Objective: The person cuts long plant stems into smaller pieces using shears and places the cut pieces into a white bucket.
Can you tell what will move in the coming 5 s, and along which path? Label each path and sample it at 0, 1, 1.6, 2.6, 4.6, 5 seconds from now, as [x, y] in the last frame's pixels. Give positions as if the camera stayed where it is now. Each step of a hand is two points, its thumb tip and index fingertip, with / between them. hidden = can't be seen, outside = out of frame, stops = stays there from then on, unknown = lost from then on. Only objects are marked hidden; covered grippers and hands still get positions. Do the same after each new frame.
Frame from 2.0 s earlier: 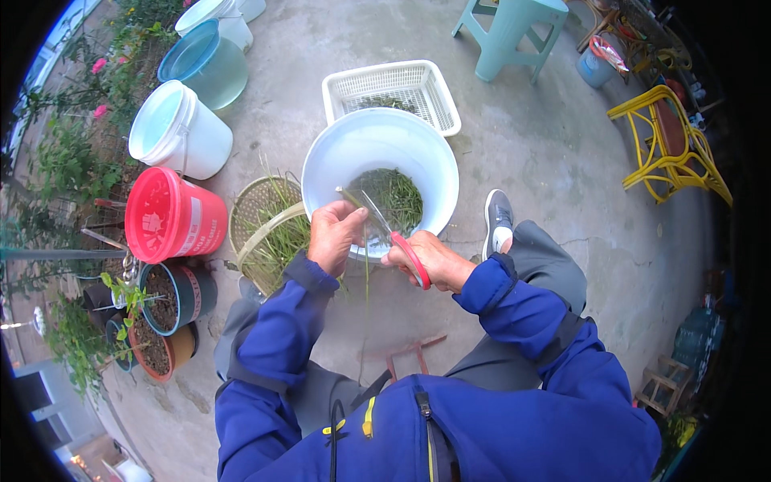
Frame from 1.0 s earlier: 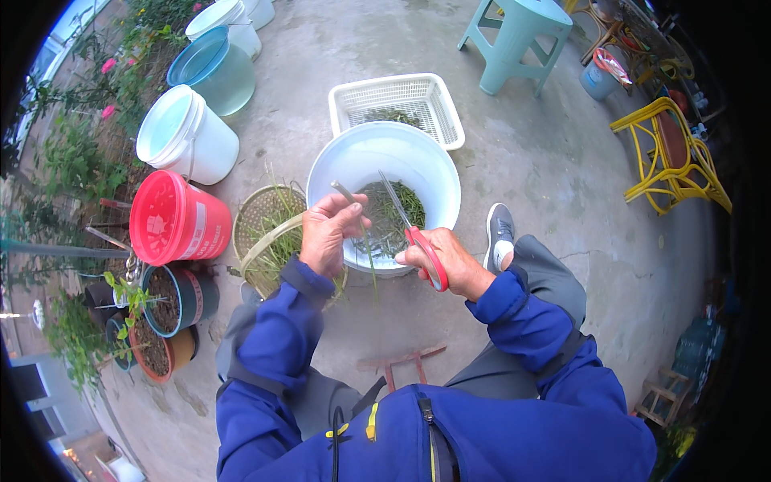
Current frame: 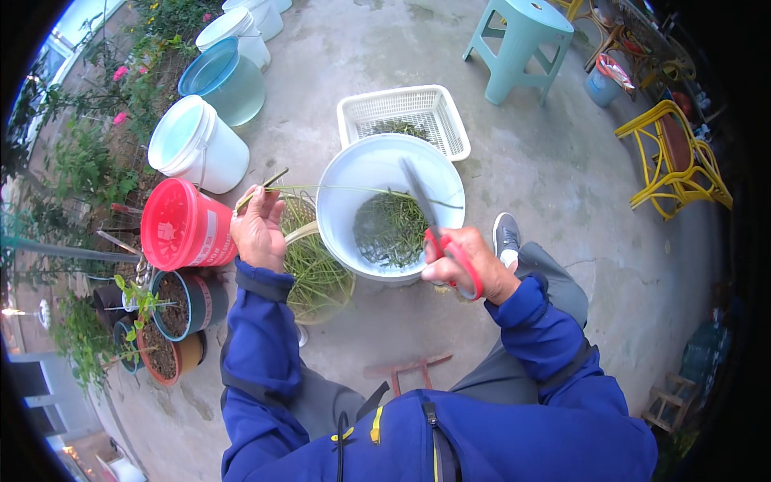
red-handled scissors: [440, 240] [440, 206] [410, 228] [407, 237] [397, 257] [401, 249]
long green plant stem: [263, 188] [272, 222] [257, 281] [270, 285] [281, 258] [296, 261]
left hand: [259, 191]/[255, 188] [262, 208]/[271, 213] [248, 268]/[253, 275] [264, 269]/[270, 276] [274, 241]/[281, 247] [290, 244]/[295, 253]
right hand: [424, 270]/[437, 266] [422, 219]/[434, 236] [393, 237]/[408, 255] [393, 249]/[410, 264] [383, 274]/[404, 284] [385, 265]/[406, 279]

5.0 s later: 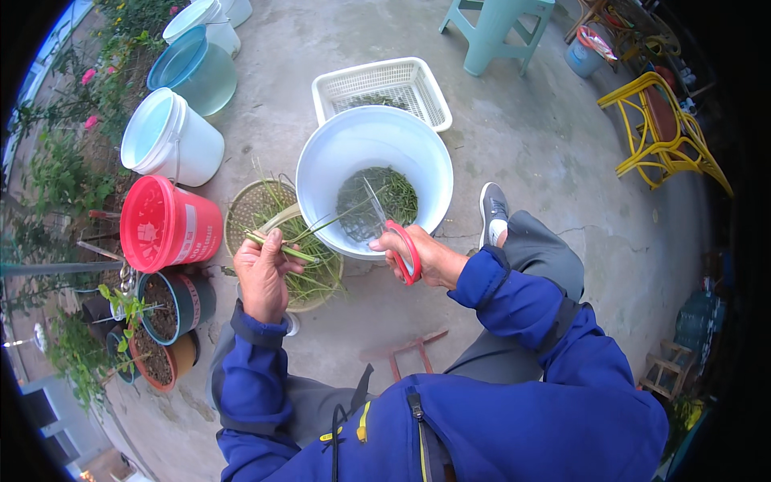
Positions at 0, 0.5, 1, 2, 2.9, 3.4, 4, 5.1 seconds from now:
red-handled scissors: [390, 225] [393, 228] [394, 228] [391, 234] [386, 243] [389, 241] [394, 234] [397, 234]
long green plant stem: [281, 247] [291, 243] [279, 236] [314, 240] [316, 226] [326, 228] [337, 230] [341, 231]
left hand: [273, 230]/[279, 238] [286, 225]/[289, 235] [271, 219]/[277, 227] [313, 224]/[317, 232] [310, 211]/[319, 215] [321, 211]/[329, 222] [334, 215]/[338, 225] [340, 218]/[341, 226]
right hand: [375, 243]/[398, 256] [385, 251]/[405, 258] [384, 251]/[401, 262] [384, 262]/[404, 268] [377, 269]/[397, 277] [378, 265]/[401, 277] [382, 260]/[400, 270] [383, 256]/[395, 266]

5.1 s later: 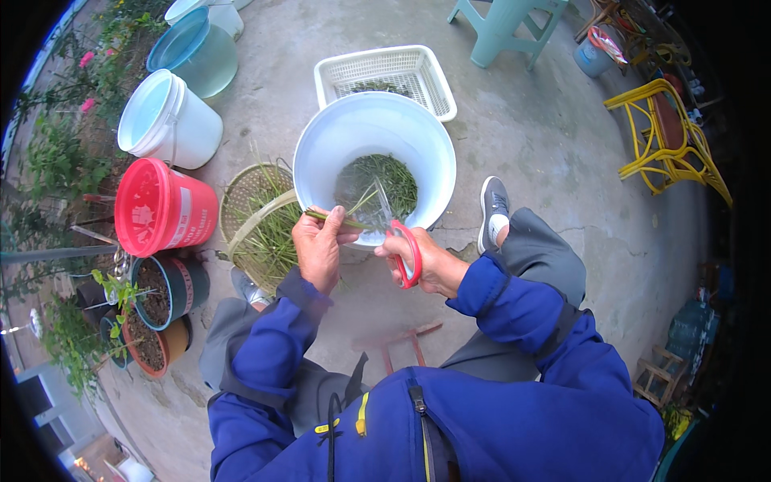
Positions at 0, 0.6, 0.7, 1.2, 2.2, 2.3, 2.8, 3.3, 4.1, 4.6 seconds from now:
red-handled scissors: [395, 225] [387, 232] [388, 232] [388, 236] [394, 228] [397, 224] [398, 233] [392, 236] stops
long green plant stem: [337, 219] [340, 214] [341, 214] [345, 218] [349, 212] [346, 207] [338, 200] [356, 206] [363, 211] [366, 213]
left hand: [337, 206]/[338, 214] [335, 201]/[339, 205] [335, 201]/[339, 206] [339, 204]/[342, 212] [348, 195]/[349, 205] [334, 187]/[341, 199] [323, 180]/[331, 193] [342, 189]/[353, 199] [363, 208]/[364, 210] [366, 208]/[367, 214]
right hand: [380, 248]/[392, 258] [377, 256]/[402, 269] [377, 256]/[402, 270] [377, 257]/[400, 271] [383, 251]/[399, 264] [386, 248]/[403, 261] [393, 264]/[415, 261] [386, 263]/[407, 263] [385, 266]/[399, 266] [389, 270]/[401, 269]

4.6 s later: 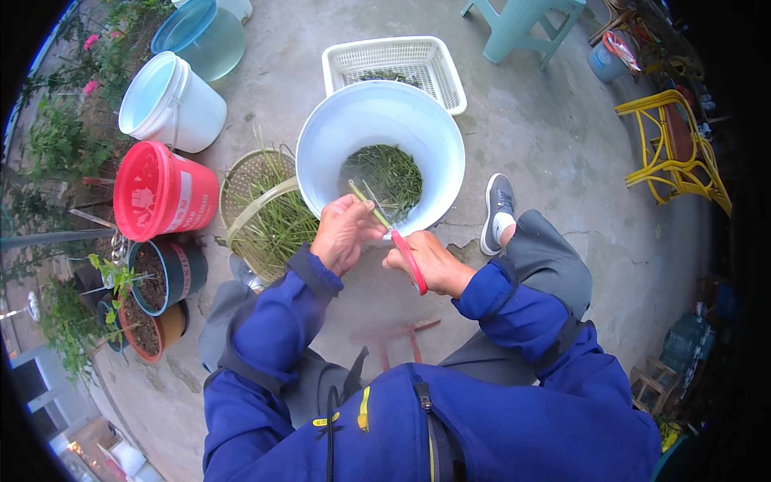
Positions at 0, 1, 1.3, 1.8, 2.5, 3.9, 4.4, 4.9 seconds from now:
red-handled scissors: [396, 236] [418, 207] [413, 219] [400, 242] stops
long green plant stem: [370, 206] [363, 191] [334, 179] [329, 173] [336, 174] [330, 168] [318, 169] [334, 179]
left hand: [370, 201]/[371, 206] [365, 197]/[374, 194] [324, 172]/[332, 171] [322, 168]/[325, 167] [332, 173]/[332, 172] [317, 165]/[330, 157] [287, 151]/[302, 145] [311, 156]/[323, 156]
right hand: [391, 265]/[404, 265] [406, 233]/[419, 244] [402, 250]/[418, 257] [396, 271]/[416, 273] [392, 266]/[414, 274] [396, 264]/[417, 271] [399, 266]/[418, 270] [393, 271]/[421, 264]

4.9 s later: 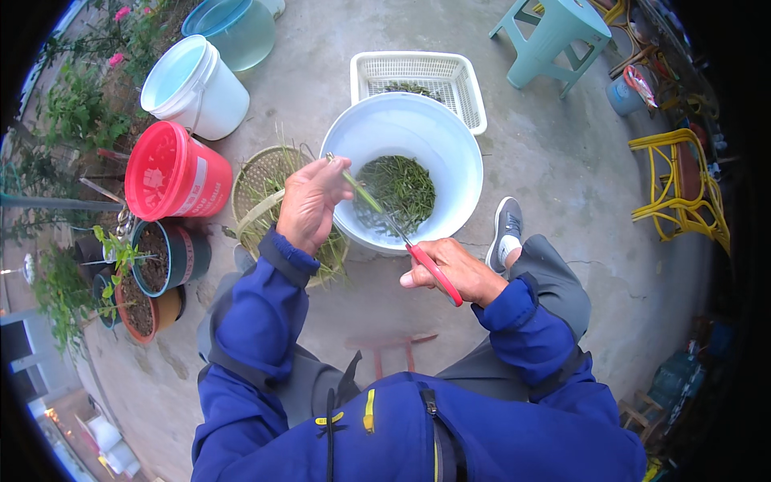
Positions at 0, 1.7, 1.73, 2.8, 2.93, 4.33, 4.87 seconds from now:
long green plant stem: [355, 184] [352, 185] [353, 185] [371, 204] [372, 204] [380, 208] [380, 209]
left hand: [335, 159]/[347, 160] [331, 156]/[339, 162] [333, 157]/[341, 163] [348, 170]/[353, 174] [349, 170]/[355, 176] [359, 174]/[362, 183] [358, 173]/[363, 182]
right hand: [404, 280]/[431, 277] [405, 281]/[426, 283] [405, 282]/[426, 285] [397, 281]/[419, 289] [398, 280]/[415, 287] [398, 279]/[413, 290] [398, 274]/[412, 284]

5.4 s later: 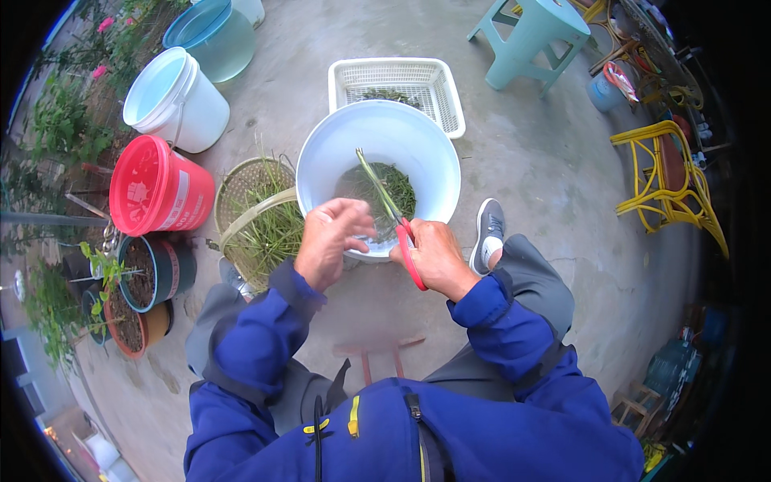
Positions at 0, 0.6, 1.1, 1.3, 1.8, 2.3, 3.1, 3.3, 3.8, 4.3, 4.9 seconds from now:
red-handled scissors: [402, 229] [393, 242] [390, 241] [390, 241] [388, 245] [401, 239] [399, 242] [398, 241] [422, 244] [407, 199] [417, 199]
long green plant stem: [378, 186] [369, 199] [367, 195] [366, 196] [361, 204] [359, 198] [368, 209] [369, 209] [334, 193] [386, 211] [392, 214]
left hand: [358, 201]/[363, 207] [380, 219]/[379, 226] [379, 219]/[369, 229] [380, 219]/[372, 227] [371, 225]/[365, 232] [364, 230]/[360, 233] [377, 242]/[378, 248] [373, 243]/[374, 247] [341, 205]/[342, 208] [392, 248]/[395, 250] [377, 249]/[389, 235]
right hand: [397, 250]/[410, 248] [386, 266]/[400, 265] [382, 267]/[396, 267] [383, 268]/[396, 268] [383, 272]/[396, 280] [400, 270]/[418, 276] [393, 270]/[408, 276] [397, 273]/[412, 271] [432, 265]/[445, 255] [394, 233]/[407, 229] [411, 231]/[416, 235]

